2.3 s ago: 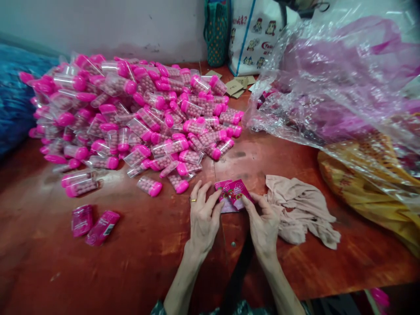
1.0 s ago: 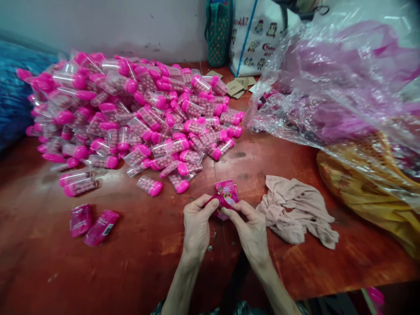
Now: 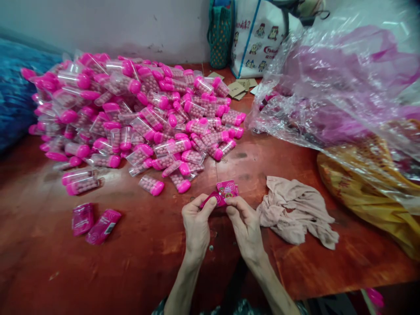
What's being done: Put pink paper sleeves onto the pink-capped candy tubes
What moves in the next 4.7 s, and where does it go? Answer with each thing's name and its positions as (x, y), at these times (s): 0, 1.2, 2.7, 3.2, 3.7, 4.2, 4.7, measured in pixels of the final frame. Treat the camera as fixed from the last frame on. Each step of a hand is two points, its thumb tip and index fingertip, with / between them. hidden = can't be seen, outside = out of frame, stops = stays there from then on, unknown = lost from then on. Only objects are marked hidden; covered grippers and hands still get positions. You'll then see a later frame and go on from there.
pink printed sleeve: (215, 200) (214, 202) (208, 212) (168, 209) (167, 206) (171, 204) (180, 200)
pink-capped candy tube: (192, 171) (192, 171) (192, 171) (192, 171) (190, 177) (200, 211) (204, 218)
left hand: (217, 199)/(217, 201) (215, 202)/(206, 191) (207, 205)/(204, 200) (162, 202)/(159, 201) (157, 199)/(156, 199) (164, 199)/(162, 199) (177, 197)/(171, 193)
right hand: (226, 206)/(223, 209) (222, 208)/(219, 198) (217, 211)/(213, 219) (195, 179)/(188, 169) (199, 183)/(190, 176) (199, 213)/(192, 214) (202, 213)/(192, 211)

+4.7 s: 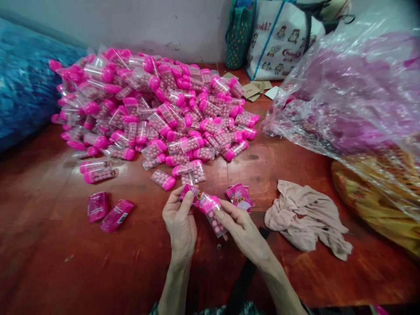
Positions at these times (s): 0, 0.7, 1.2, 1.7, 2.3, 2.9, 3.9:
pink printed sleeve: (194, 196) (189, 192) (197, 187) (202, 190) (208, 186) (209, 184) (212, 185)
pink-capped candy tube: (215, 216) (212, 209) (215, 210) (215, 209) (216, 209) (215, 203) (215, 201)
left hand: (192, 193)/(186, 188) (200, 192)/(204, 187) (205, 195)/(212, 194) (210, 197)/(222, 194) (215, 197)/(226, 198) (212, 197)/(222, 195) (213, 195)/(225, 201)
right hand: (217, 210)/(205, 207) (216, 212)/(209, 206) (221, 212)/(213, 205) (222, 213)/(214, 204) (221, 210)/(216, 203) (217, 211)/(213, 215) (214, 214)/(214, 211)

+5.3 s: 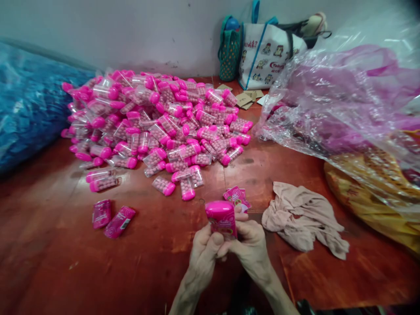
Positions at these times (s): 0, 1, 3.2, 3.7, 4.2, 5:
pink printed sleeve: (222, 222) hidden hidden (138, 230) stops
pink-capped candy tube: (221, 219) hidden hidden (138, 230) stops
pink-capped candy tube: hidden hidden (214, 226) (214, 226) (214, 226) (206, 217)
right hand: (213, 244)/(215, 242) (291, 212)/(287, 217) (288, 213)/(287, 213) (289, 212)/(287, 213) (288, 213)/(287, 206) (246, 198)/(244, 205)

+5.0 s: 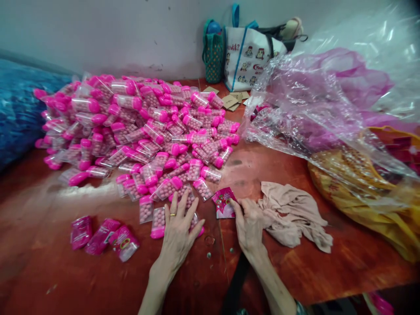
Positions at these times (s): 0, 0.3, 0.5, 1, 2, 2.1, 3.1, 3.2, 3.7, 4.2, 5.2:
pink printed sleeve: (224, 201) (224, 202) (225, 201) (231, 206) (215, 228) (215, 227) (212, 225) (211, 225) (209, 219) (213, 222) (195, 221)
left hand: (199, 218)/(198, 200) (217, 226)/(218, 207) (229, 229)/(227, 209) (228, 219)/(223, 198) (215, 223)/(211, 226) (215, 223)/(211, 225) (201, 215)/(199, 211) (201, 216)/(199, 213) (199, 216)/(196, 217) (205, 219)/(209, 217) (190, 212)/(188, 213)
right hand: (235, 202)/(233, 209) (237, 202)/(231, 200) (240, 202)/(234, 198) (247, 204)/(244, 218) (219, 231)/(215, 243) (218, 231)/(215, 244) (222, 221)/(226, 242) (222, 221)/(225, 242) (218, 221)/(215, 230) (222, 218)/(225, 234) (209, 229)/(200, 222)

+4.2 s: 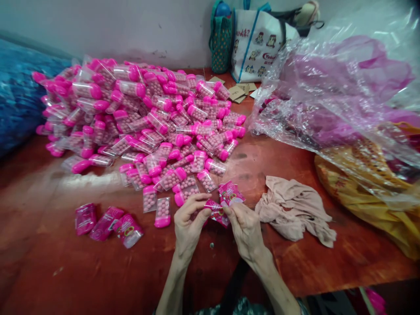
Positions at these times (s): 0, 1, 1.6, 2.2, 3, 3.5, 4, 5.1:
pink printed sleeve: (217, 213) (200, 211) (169, 211) (165, 216) (173, 213) (181, 212) (188, 211) (195, 198)
pink-capped candy tube: hidden hidden (195, 213) (188, 232) (203, 220) (210, 220) (211, 217) (215, 216)
left hand: (210, 210)/(214, 208) (195, 202)/(193, 203) (158, 203)/(157, 203) (154, 206)/(152, 206) (164, 203)/(161, 203) (172, 204)/(169, 202) (182, 203)/(180, 202) (203, 205)/(209, 199)
right hand: (227, 209)/(229, 225) (214, 219)/(205, 212) (200, 223)/(194, 213) (203, 248)/(187, 229) (203, 228)/(206, 220) (203, 228)/(208, 223) (207, 224)/(207, 215) (210, 222)/(211, 208)

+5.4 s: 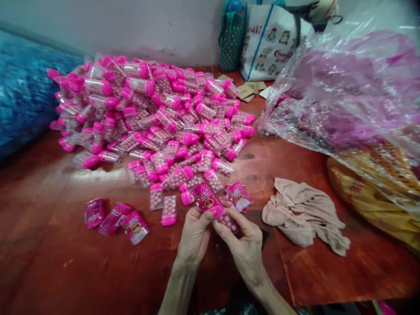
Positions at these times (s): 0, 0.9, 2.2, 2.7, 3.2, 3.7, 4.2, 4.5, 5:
pink printed sleeve: (205, 197) (206, 193) (210, 184) (241, 195) (254, 198) (245, 192) (236, 198) (226, 210) (222, 212)
pink-capped candy tube: (224, 218) (219, 213) (213, 205) (234, 212) (240, 213) (236, 210) (236, 220) (228, 223) (225, 223)
left hand: (216, 210)/(221, 202) (215, 204)/(221, 201) (217, 207)/(221, 202) (232, 220)/(234, 225) (238, 220)/(241, 211) (235, 212)/(238, 210) (229, 210)/(235, 201) (224, 207)/(233, 201) (224, 220)/(228, 216)
right hand: (218, 224)/(218, 213) (222, 224)/(216, 230) (231, 213)/(229, 212) (231, 205)/(232, 210) (231, 206)/(228, 218) (241, 203)/(234, 207) (234, 209)/(227, 211) (221, 246)/(221, 212) (227, 236)/(219, 224)

